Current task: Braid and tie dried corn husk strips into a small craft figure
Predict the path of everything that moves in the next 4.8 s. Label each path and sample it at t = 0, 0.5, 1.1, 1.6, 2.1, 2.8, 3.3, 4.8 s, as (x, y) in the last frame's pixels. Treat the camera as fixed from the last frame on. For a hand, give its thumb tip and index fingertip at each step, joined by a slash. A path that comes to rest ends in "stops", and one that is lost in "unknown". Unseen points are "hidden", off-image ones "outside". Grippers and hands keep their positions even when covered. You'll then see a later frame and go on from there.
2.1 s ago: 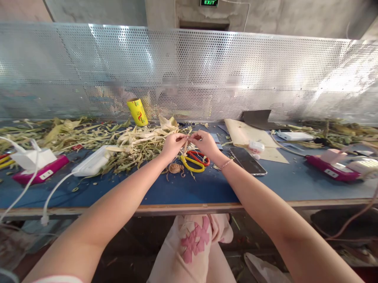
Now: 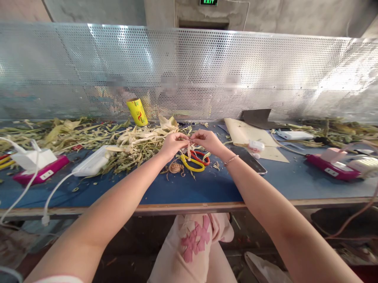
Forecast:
right hand: (191, 141)/(192, 140) (193, 139)/(188, 141) (194, 141)/(188, 144) (196, 139)/(194, 142) (193, 142)/(192, 145) (192, 145)/(190, 147) (193, 143)/(190, 147) (192, 141)/(193, 145)

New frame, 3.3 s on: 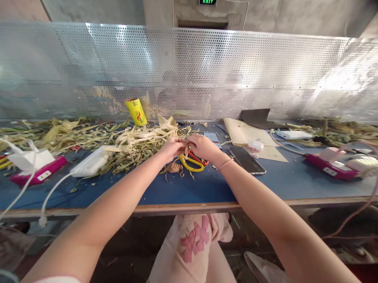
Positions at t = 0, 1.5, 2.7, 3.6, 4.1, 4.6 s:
pale corn husk strip figure: (187, 146) (188, 144) (185, 143) (185, 144) (182, 143) (188, 137)
left hand: (189, 145)/(186, 143) (189, 142)/(186, 141) (187, 134)/(181, 141) (189, 136)/(185, 141) (189, 139)/(184, 143) (187, 141)/(186, 137)

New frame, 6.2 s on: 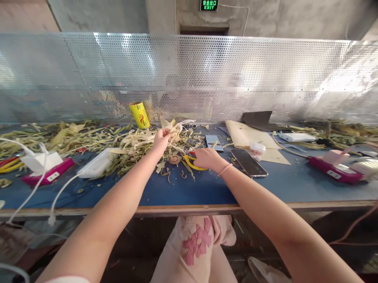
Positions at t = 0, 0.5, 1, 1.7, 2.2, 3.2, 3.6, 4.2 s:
pale corn husk strip figure: (172, 130) (164, 132) (165, 134) (166, 137) (167, 137) (168, 129) stops
scissors with yellow and red handles: (189, 157) (189, 146) (187, 147) (187, 146) stops
left hand: (171, 135)/(169, 131) (164, 135)/(161, 132) unknown
right hand: (198, 162)/(197, 159) (190, 154)/(199, 151) (188, 153)/(196, 150) (188, 152)/(196, 149) (190, 152)/(196, 149) (192, 150)/(197, 144) (191, 150)/(196, 145) (191, 149)/(193, 145)

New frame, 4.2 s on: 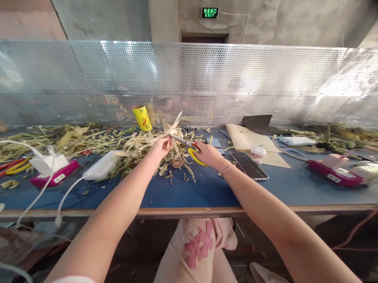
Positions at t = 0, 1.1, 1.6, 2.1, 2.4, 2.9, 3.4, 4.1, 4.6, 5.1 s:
pale corn husk strip figure: (171, 131) (163, 125) (151, 123) (165, 125) (174, 128) (174, 131) (172, 130) (176, 131) (184, 136) (188, 137)
scissors with yellow and red handles: (190, 146) (190, 160) (193, 162) stops
left hand: (170, 137)/(169, 135) (160, 132)/(160, 129) (155, 129)/(152, 129) (168, 127)/(170, 132) (174, 133)/(177, 137) (176, 139)/(174, 139) (174, 138)/(172, 138) (178, 139)/(177, 139) (186, 141)/(183, 142) (187, 144)/(187, 142)
right hand: (193, 152)/(195, 148) (189, 155)/(192, 157) (206, 153)/(198, 147) unknown

